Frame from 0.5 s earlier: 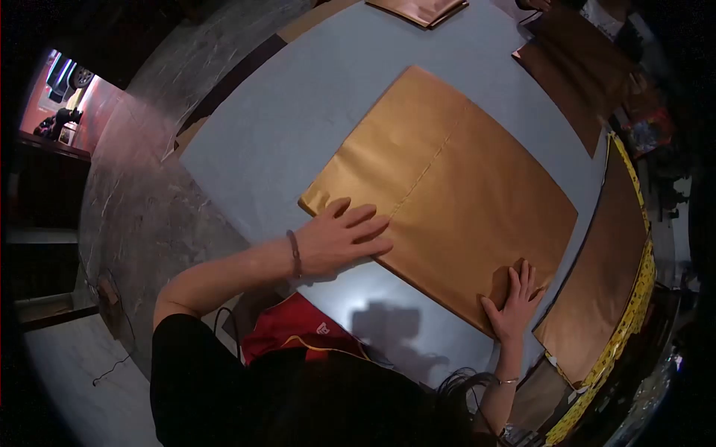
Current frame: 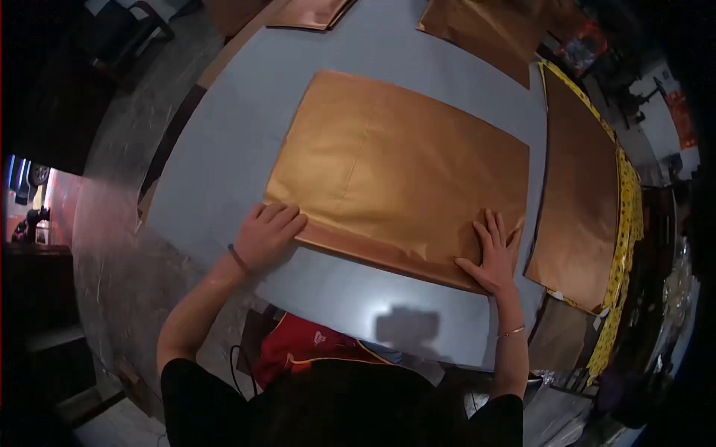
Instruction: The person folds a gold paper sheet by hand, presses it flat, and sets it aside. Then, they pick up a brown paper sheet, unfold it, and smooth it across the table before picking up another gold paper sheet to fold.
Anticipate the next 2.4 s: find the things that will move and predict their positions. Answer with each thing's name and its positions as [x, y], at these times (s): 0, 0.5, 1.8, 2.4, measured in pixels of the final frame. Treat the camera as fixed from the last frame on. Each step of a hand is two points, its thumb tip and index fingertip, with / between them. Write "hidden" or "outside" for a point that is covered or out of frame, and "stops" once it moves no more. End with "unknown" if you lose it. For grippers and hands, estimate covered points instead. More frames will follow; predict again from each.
large gold paper sheet: [397, 173] [421, 186] [385, 209] [372, 219]
left hand: [291, 233]/[303, 218] [285, 230]/[297, 222] [296, 77]/[297, 59] [259, 186]/[252, 153]
right hand: [457, 262]/[477, 224] [500, 294]/[504, 278] [529, 174]/[534, 163] [518, 177]/[526, 169]

